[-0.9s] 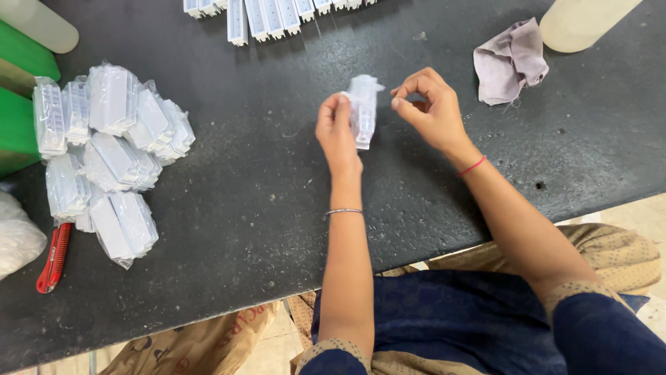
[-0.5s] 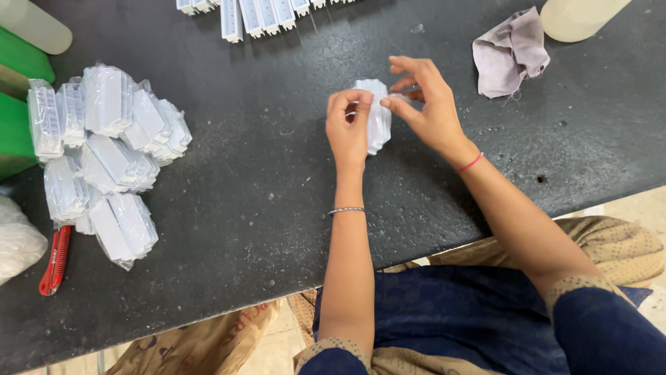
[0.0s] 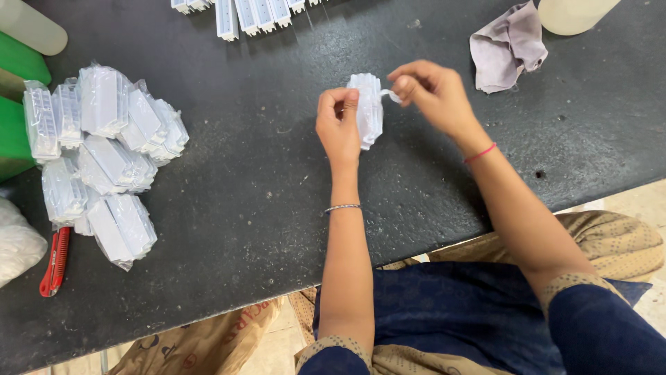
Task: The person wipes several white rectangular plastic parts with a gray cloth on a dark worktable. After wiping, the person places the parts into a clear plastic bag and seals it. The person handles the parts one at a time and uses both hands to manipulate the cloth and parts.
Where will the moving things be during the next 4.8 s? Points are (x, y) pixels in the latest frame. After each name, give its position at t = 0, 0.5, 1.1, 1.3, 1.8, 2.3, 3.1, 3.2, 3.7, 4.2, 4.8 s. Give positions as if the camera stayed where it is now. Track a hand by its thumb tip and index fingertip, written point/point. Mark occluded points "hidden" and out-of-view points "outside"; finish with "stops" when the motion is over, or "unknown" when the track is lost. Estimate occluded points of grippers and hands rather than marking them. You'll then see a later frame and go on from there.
clear plastic bag: (366, 108) (360, 108) (375, 109) (378, 105) (382, 96) (374, 86) (367, 83) (366, 83) (365, 85) stops
white rectangular plastic part: (371, 110) (365, 110) (377, 112) (380, 109) (385, 100) (376, 92) (371, 88) (371, 89) (369, 90) (372, 91) (371, 95)
white rectangular plastic part: (360, 108) (353, 108) (369, 103) (372, 100) (375, 90) (369, 79) stops
left hand: (354, 92)/(353, 96) (336, 91)/(335, 97) (363, 91)/(360, 92) (371, 91)/(362, 86) (372, 102)/(369, 99) (355, 91)/(350, 93) (387, 96)/(369, 96) (386, 97)/(369, 97) (373, 96)/(366, 101) (387, 98)/(364, 100) (339, 96)/(336, 96)
right hand: (398, 82)/(393, 79) (389, 110)/(393, 102) (382, 120)/(380, 103) (390, 98)/(396, 91) (403, 83)/(409, 79) (409, 75)/(415, 66) (387, 106)/(384, 96) (385, 108)/(383, 97) (391, 109)/(387, 99) (395, 117)/(391, 112) (411, 110)/(408, 103)

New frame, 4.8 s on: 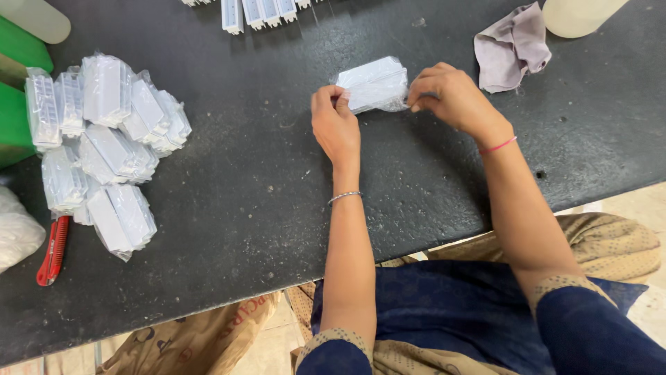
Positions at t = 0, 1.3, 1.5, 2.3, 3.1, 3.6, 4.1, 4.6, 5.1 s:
clear plastic bag: (374, 85) (380, 81) (392, 73) (379, 86) (401, 96) (372, 87) (357, 78) (379, 89) (391, 99)
white rectangular plastic part: (375, 93) (376, 86) (381, 88) (370, 96) (391, 101) (396, 88) (427, 48) (418, 48) (418, 48)
white rectangular plastic part: (368, 76) (369, 75) (369, 81) (348, 100) (369, 102) (346, 101) (334, 99) (352, 100) (369, 108)
left hand: (343, 93)/(340, 93) (343, 104)/(325, 81) (375, 102)/(355, 73) (350, 76)/(352, 75) (369, 80)/(372, 81) (335, 77)/(339, 74) (299, 90)/(316, 84) (321, 85)/(340, 78) (344, 80)/(355, 72)
right hand: (414, 108)/(412, 101) (388, 109)/(394, 56) (412, 78)/(410, 40) (406, 98)/(407, 50) (404, 89)/(403, 75) (411, 80)/(413, 51) (434, 63)/(453, 58) (420, 66)/(420, 58) (393, 102)/(384, 64)

